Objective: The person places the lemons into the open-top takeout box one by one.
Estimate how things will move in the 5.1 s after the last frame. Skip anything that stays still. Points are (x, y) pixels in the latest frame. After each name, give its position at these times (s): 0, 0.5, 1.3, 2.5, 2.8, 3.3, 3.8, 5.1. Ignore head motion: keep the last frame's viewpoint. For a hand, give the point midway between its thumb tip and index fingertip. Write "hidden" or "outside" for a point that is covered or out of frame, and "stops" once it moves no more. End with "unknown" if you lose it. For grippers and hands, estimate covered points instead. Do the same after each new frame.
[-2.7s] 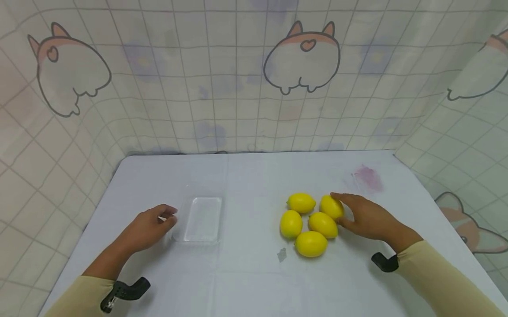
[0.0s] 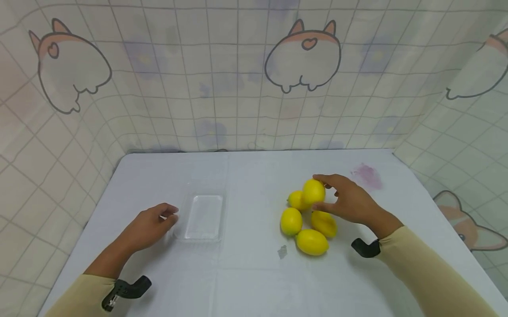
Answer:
yellow lemon: (314, 192) (301, 193) (283, 193) (256, 197) (251, 199) (240, 203) (230, 208) (207, 217)
right hand: (310, 191) (298, 191) (280, 192) (255, 196) (250, 198) (240, 201) (230, 206) (207, 215)

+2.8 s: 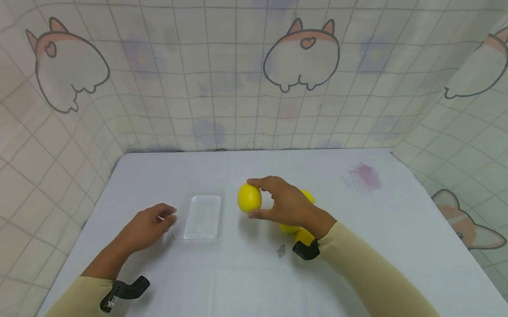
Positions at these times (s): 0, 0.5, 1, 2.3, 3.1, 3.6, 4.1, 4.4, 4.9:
yellow lemon: (249, 198) (239, 202) (229, 207) (206, 217) (194, 220) (190, 223) stops
right hand: (248, 198) (239, 201) (228, 205) (205, 215) (194, 217) (190, 220) (195, 221) (199, 217) (222, 203)

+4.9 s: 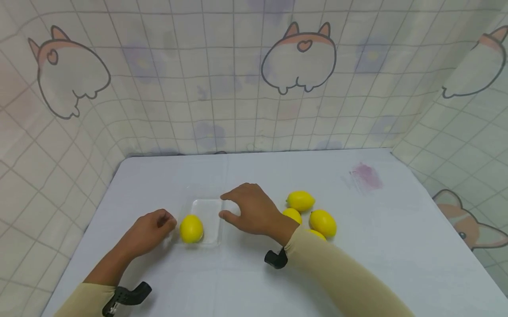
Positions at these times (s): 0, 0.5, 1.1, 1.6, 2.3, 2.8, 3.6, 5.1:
right hand: (222, 204) (253, 196) (283, 197) (305, 200) (319, 211) (321, 217) (319, 220) (319, 213)

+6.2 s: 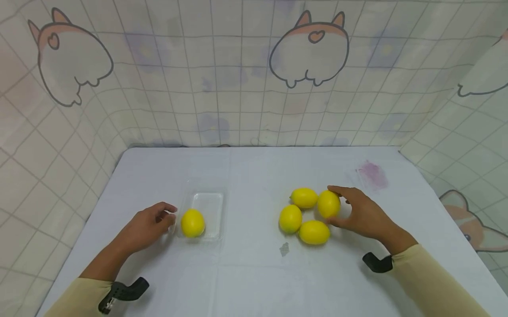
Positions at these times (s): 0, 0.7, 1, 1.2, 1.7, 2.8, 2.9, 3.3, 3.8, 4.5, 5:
yellow lemon: (329, 204) (308, 196) (300, 196) (295, 196) (284, 197) (255, 199) (253, 200) (243, 202) (231, 206) (218, 211) (212, 216)
right hand: (324, 203) (306, 196) (298, 196) (293, 196) (281, 196) (254, 198) (251, 199) (242, 201) (230, 205) (217, 210) (211, 214)

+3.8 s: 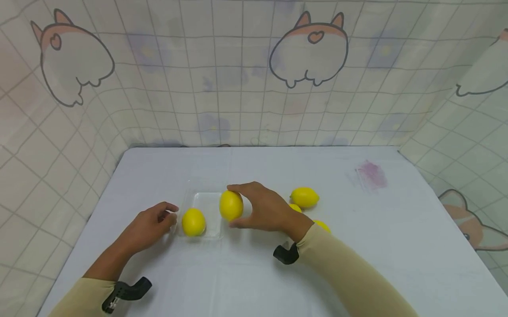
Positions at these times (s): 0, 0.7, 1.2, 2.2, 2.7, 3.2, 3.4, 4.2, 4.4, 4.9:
yellow lemon: (231, 205) (218, 210) (212, 215) (211, 221) stops
right hand: (230, 204) (217, 209) (211, 213) (211, 215) (211, 214) (216, 208) (224, 206) (256, 203) (264, 203) (284, 207)

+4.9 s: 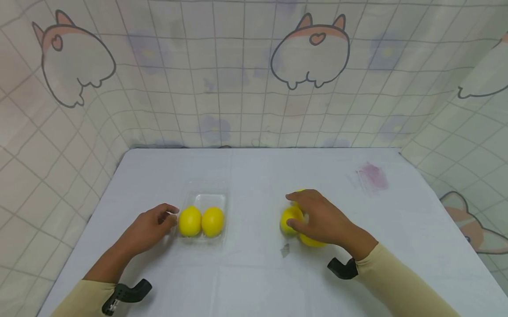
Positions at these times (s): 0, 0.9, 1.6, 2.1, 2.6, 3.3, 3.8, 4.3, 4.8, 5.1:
yellow lemon: (311, 240) (311, 240) (313, 236) (314, 238) (314, 236) (313, 230) (304, 216) (291, 204) (277, 197) (268, 193)
right hand: (285, 209) (299, 219) (311, 223) (313, 229) (311, 231) (314, 225) (309, 210) (296, 200) (282, 193) (274, 190)

